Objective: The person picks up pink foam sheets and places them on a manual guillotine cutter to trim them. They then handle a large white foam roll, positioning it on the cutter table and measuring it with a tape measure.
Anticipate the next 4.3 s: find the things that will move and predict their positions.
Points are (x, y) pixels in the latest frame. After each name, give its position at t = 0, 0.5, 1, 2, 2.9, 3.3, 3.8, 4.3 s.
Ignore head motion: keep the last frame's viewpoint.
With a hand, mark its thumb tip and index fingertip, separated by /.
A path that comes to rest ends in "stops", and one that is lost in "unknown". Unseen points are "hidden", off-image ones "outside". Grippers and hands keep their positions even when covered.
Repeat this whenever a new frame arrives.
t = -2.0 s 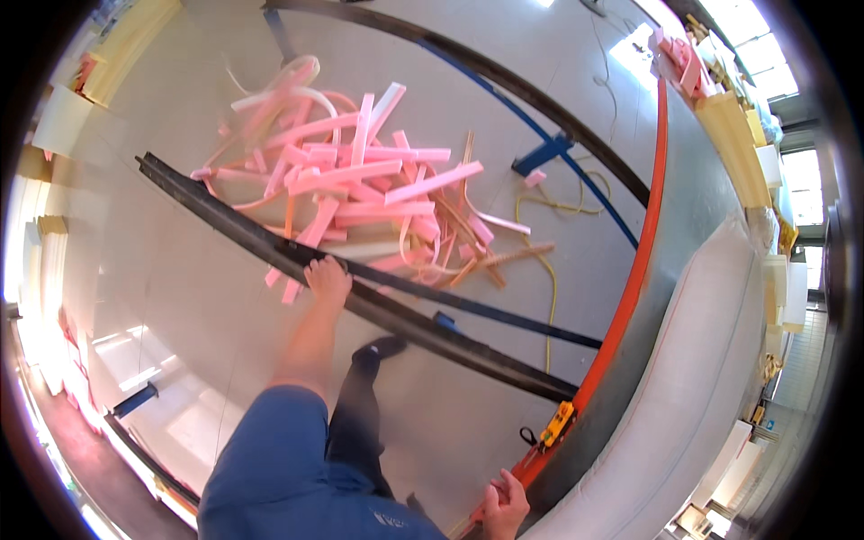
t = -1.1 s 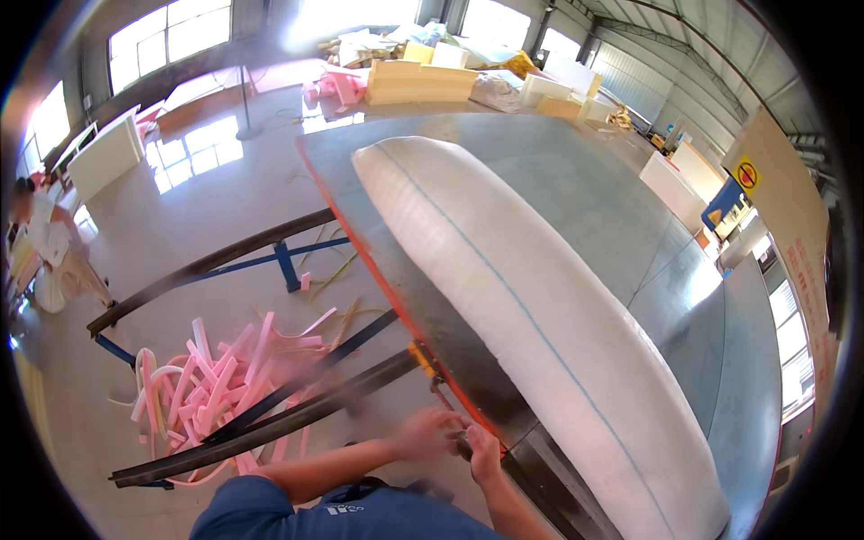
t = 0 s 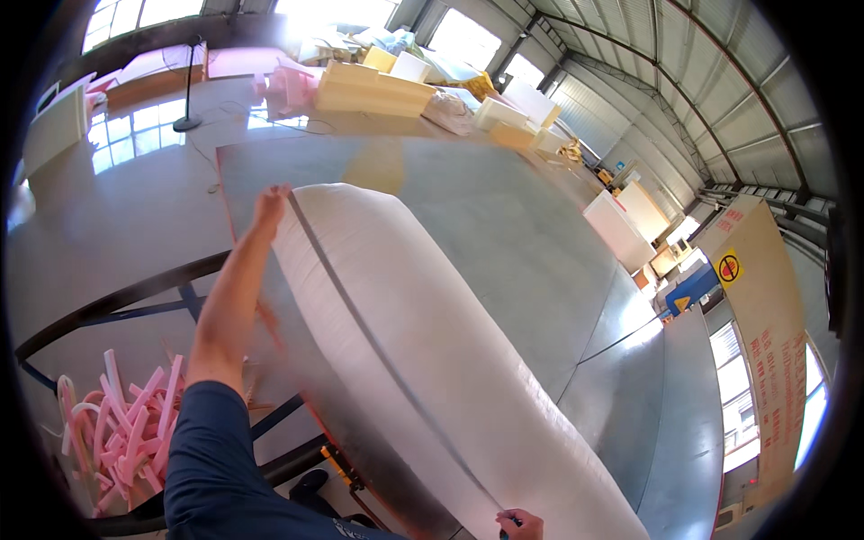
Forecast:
blue tape measure: (508, 529) (488, 493) (478, 495) outside outside outside outside outside
left hand: (287, 183)/(288, 192) (301, 194)/(296, 198) (303, 196)/(289, 193) (460, 409)/(456, 376) (463, 411)/(461, 380) (462, 408)/(460, 377) (462, 411)/(460, 379) (424, 440)/(442, 414)
right hand: (503, 519)/(499, 519) (488, 499)/(488, 503) (482, 491)/(486, 496) outside outside outside outside outside

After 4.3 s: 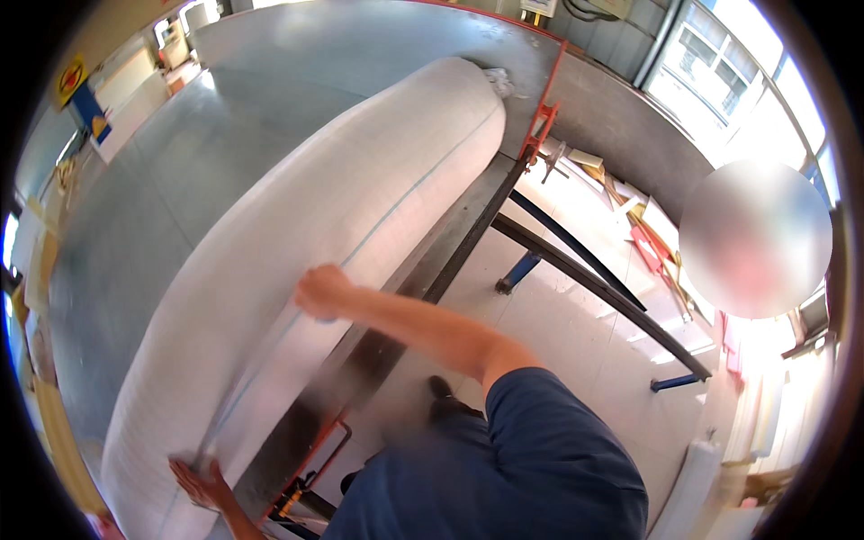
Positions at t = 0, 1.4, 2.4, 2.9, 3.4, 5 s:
blue tape measure: (321, 310) (576, 152) (586, 113) (588, 113) (583, 116) outside
left hand: (209, 462)/(176, 461) (508, 197)/(505, 195) (549, 193)/(539, 185) (544, 192)/(535, 197) (539, 207)/(533, 207) outside
right hand: (305, 304)/(314, 305) (519, 209)/(520, 214) (546, 160)/(539, 155) (551, 159)/(543, 156) (542, 175)/(531, 173) (363, 501)/(360, 496)

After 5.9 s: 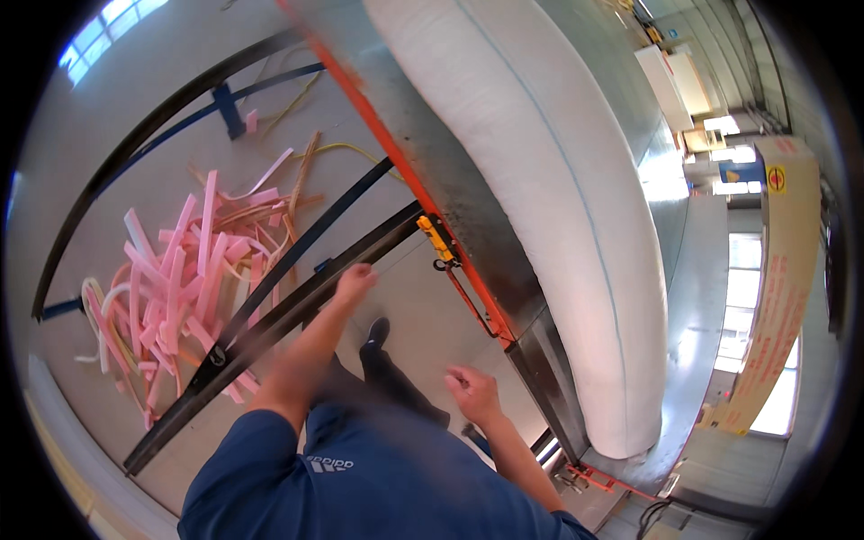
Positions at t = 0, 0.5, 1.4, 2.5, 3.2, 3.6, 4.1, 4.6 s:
large white foam roll: (574, 202) (574, 202) (580, 287) (585, 265) (591, 246) (596, 242) (583, 238) (573, 238)
left hand: (372, 273)/(367, 269) (392, 215)/(402, 219) (639, 250)/(642, 224) (649, 237)/(650, 214) (659, 218)/(657, 196) (658, 203)/(657, 184) (671, 197)/(665, 186) (654, 209)/(645, 200)
right hand: (452, 379)/(453, 370) (612, 387)/(613, 386) (645, 362)/(655, 360) (655, 349)/(665, 348) (664, 332)/(671, 331) (666, 318)/(675, 319) (679, 241)/(674, 240) (664, 234)/(653, 234)

